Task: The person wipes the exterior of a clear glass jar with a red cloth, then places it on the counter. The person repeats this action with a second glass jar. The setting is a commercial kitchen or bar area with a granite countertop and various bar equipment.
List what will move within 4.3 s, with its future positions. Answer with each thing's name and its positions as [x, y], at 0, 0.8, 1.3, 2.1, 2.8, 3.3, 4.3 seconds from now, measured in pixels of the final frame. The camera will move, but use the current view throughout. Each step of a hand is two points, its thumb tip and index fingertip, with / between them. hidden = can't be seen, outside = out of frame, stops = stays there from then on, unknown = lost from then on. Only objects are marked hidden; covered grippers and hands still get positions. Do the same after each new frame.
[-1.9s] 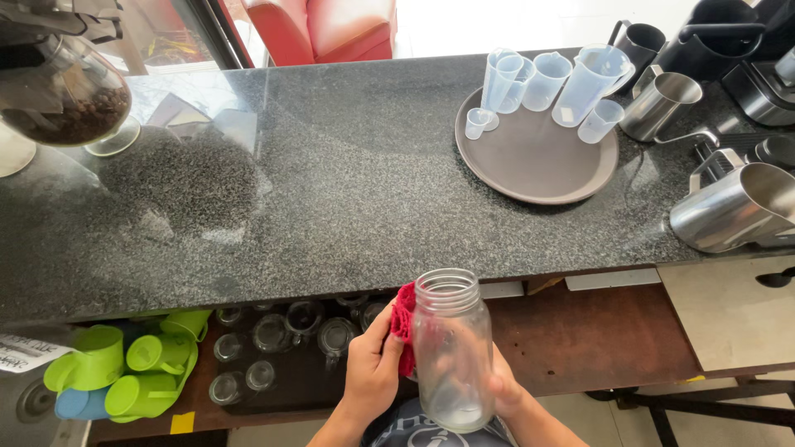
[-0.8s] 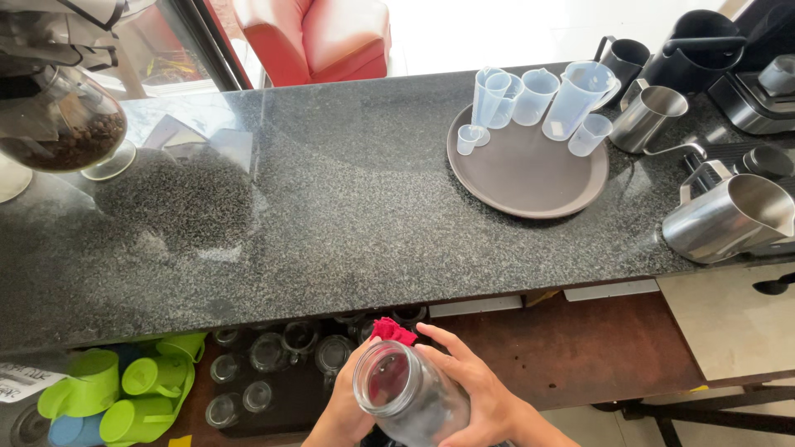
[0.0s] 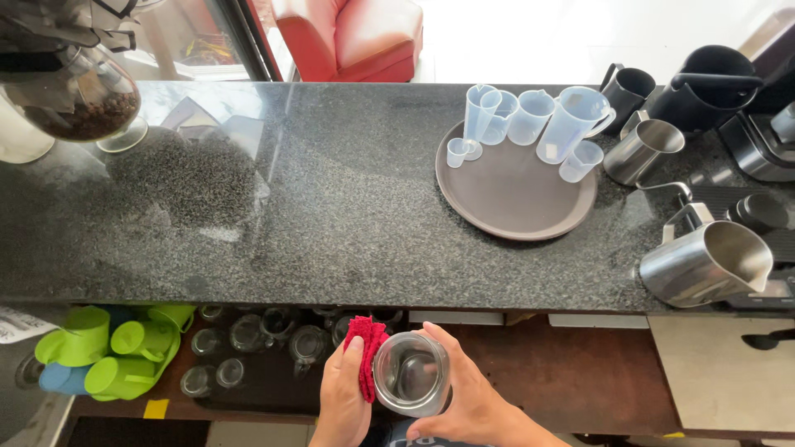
clear glass jar with handle: [411, 374] [490, 387] outside outside outside outside outside
red cloth: [365, 348] [423, 369] [445, 420] outside outside outside outside
left hand: [353, 340]/[376, 330] [417, 379]/[431, 350] [432, 429]/[452, 398] outside outside outside outside
right hand: [411, 436]/[427, 324] [480, 438]/[490, 353] outside/[506, 410] outside outside outside outside

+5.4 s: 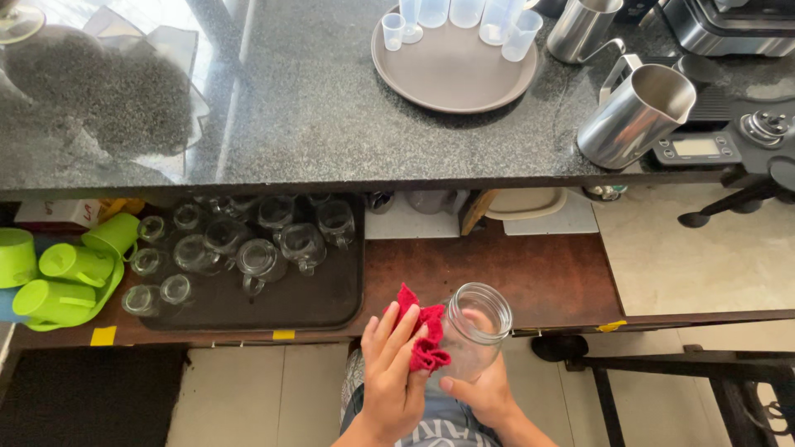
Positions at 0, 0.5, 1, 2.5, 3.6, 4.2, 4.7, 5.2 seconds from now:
clear glass jar with handle: [472, 333] [458, 346] [456, 345] [424, 397] [456, 360] [496, 316] stops
red cloth: [425, 330] [421, 319] [428, 318] [454, 357] [446, 304] [446, 321] [460, 326] [458, 328]
left hand: [426, 360]/[425, 325] [412, 343]/[417, 308] [434, 346]/[427, 296] [424, 358]/[459, 344] [388, 365]/[452, 298] [467, 422]/[461, 319] [465, 410]/[463, 357] [452, 401]/[459, 357]
right hand: [444, 383]/[462, 312] [434, 394]/[460, 321] [427, 392]/[452, 319] [424, 433]/[413, 369] [459, 419]/[448, 317] [534, 338]/[477, 280] [544, 329]/[477, 300] [545, 332]/[482, 285]

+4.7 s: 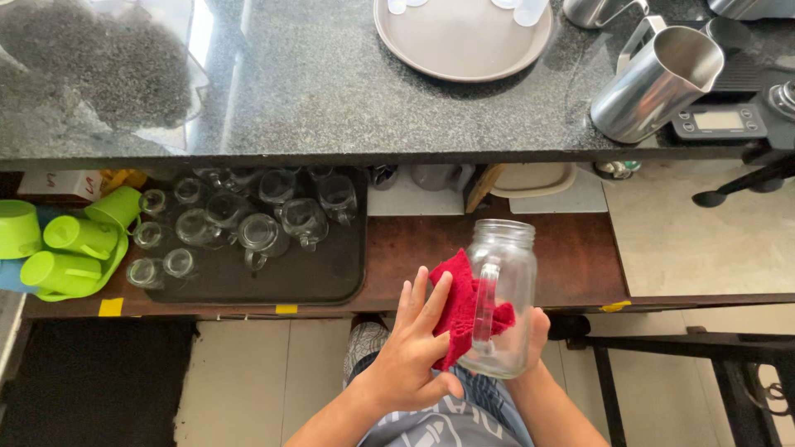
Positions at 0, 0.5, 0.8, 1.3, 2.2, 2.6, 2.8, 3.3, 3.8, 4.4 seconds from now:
clear glass jar with handle: [498, 298] [499, 295] [468, 315] [474, 315] [464, 316] [484, 308] [472, 314] [476, 310] [471, 325] [490, 324]
red cloth: [462, 307] [460, 309] [468, 309] [462, 310] [417, 268] [406, 269] [415, 266] [415, 266] [438, 275] [437, 283]
left hand: [466, 391]/[464, 338] [453, 382]/[460, 338] [455, 386]/[467, 321] [463, 391]/[460, 324] [414, 317]/[407, 270] [415, 322]/[401, 261] [429, 341]/[405, 266] [425, 347]/[406, 263] [446, 371]/[425, 277] [453, 362]/[425, 275]
right hand: [548, 311]/[481, 280] [549, 314]/[486, 265] [516, 322]/[456, 286] [523, 320]/[461, 289] [429, 361]/[469, 289] [444, 348]/[487, 284] [429, 351]/[475, 288] [478, 359]/[492, 284] [442, 368]/[473, 279] [464, 365]/[487, 286]

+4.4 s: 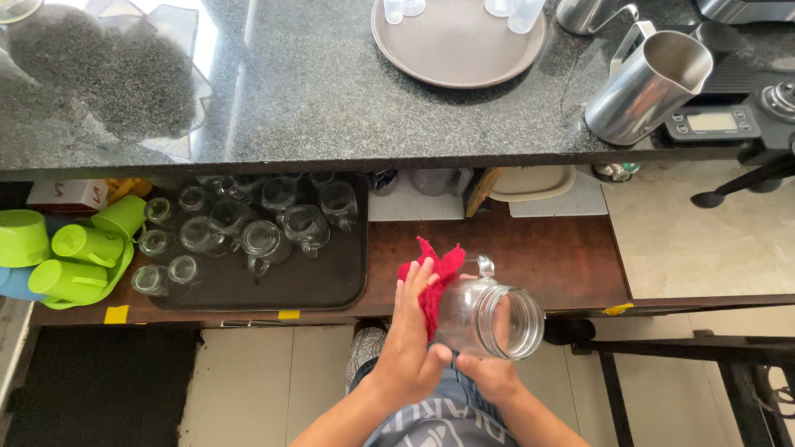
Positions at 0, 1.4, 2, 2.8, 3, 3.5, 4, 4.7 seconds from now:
clear glass jar with handle: [487, 319] [485, 307] [483, 304] [447, 326] [440, 331] [480, 287] [464, 310] [486, 290]
red cloth: [434, 279] [450, 283] [435, 279] [424, 275] stops
left hand: [450, 355]/[422, 272] [457, 359]/[442, 278] [441, 344]/[427, 271] [385, 301]/[431, 272] [379, 292]/[425, 284] [427, 365]/[420, 284] [436, 378]/[413, 288] [444, 351]/[421, 270]
right hand: [461, 359]/[484, 283] [451, 344]/[483, 278] [461, 345]/[482, 274] [459, 359]/[461, 283] [448, 369]/[476, 270] [454, 335]/[496, 262] [436, 356]/[480, 274] [458, 337]/[507, 269]

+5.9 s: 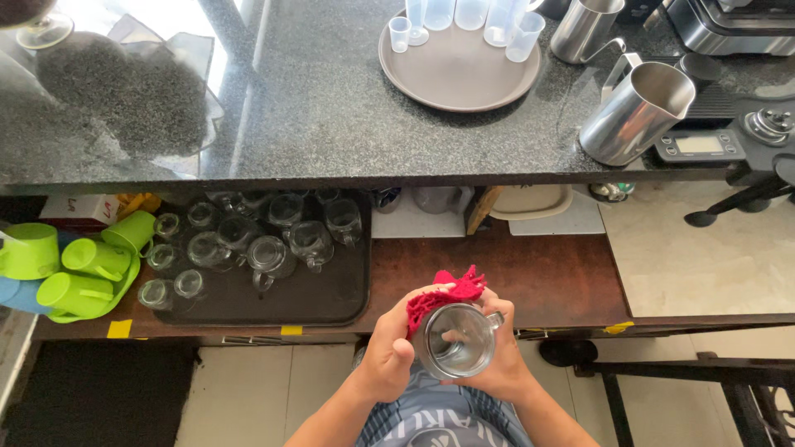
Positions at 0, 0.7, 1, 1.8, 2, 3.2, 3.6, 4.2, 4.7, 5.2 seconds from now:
clear glass jar with handle: [455, 339] [433, 324] [427, 324] [476, 285] [478, 282] [464, 289] [460, 293] [455, 290] [445, 294] [442, 300]
red cloth: [443, 294] [420, 276] [412, 273] [418, 285] [436, 291] [416, 289] [417, 272] [412, 287] [407, 281] [407, 276]
left hand: [400, 347]/[441, 293] [385, 307]/[421, 276] [385, 282]/[412, 269] [448, 362]/[417, 288] [457, 381]/[434, 298] [420, 333]/[409, 274] [417, 311]/[410, 259] [421, 343]/[410, 278] [397, 316]/[407, 268] [390, 311]/[405, 270]
right hand: [440, 382]/[478, 303] [458, 346]/[449, 326] [464, 351]/[437, 347] [484, 340]/[456, 337] [478, 337]/[465, 300] [464, 345]/[445, 340] [465, 353]/[444, 350] [464, 347]/[448, 349] [457, 345]/[447, 350] [467, 352]/[456, 356]

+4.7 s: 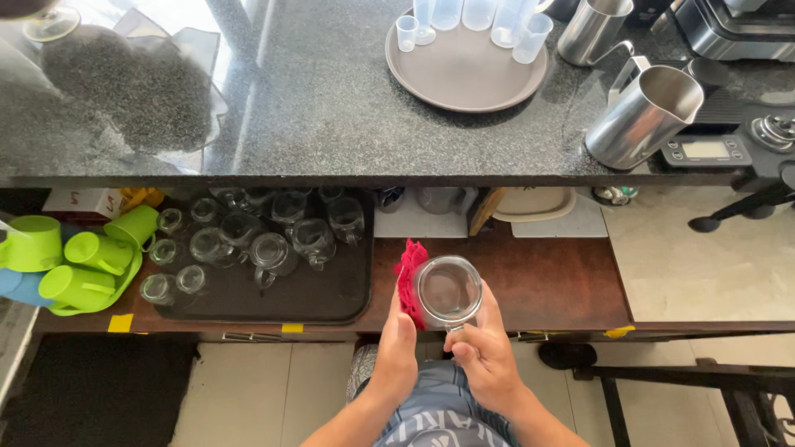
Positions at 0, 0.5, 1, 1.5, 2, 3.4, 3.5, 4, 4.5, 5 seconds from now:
clear glass jar with handle: [448, 293] [445, 298] [441, 322] [456, 309] [459, 308] [441, 321] [454, 301] stops
red cloth: [410, 279] [411, 274] [428, 283] [423, 283] [428, 286] [430, 276] [425, 280] [424, 282] stops
left hand: [401, 314]/[410, 266] [394, 309]/[408, 268] [398, 287]/[436, 282] [402, 316]/[426, 274] [407, 346]/[419, 274] [391, 326]/[422, 271] [392, 331]/[417, 271] [387, 324]/[421, 274] stops
right hand: [459, 345]/[448, 349] [469, 351]/[458, 355] [481, 362]/[469, 376] [501, 346]/[484, 365] [499, 344]/[482, 363] [486, 342]/[479, 364] [496, 329]/[484, 352] [503, 323]/[478, 329] [503, 321]/[473, 312] [501, 322]/[470, 304]

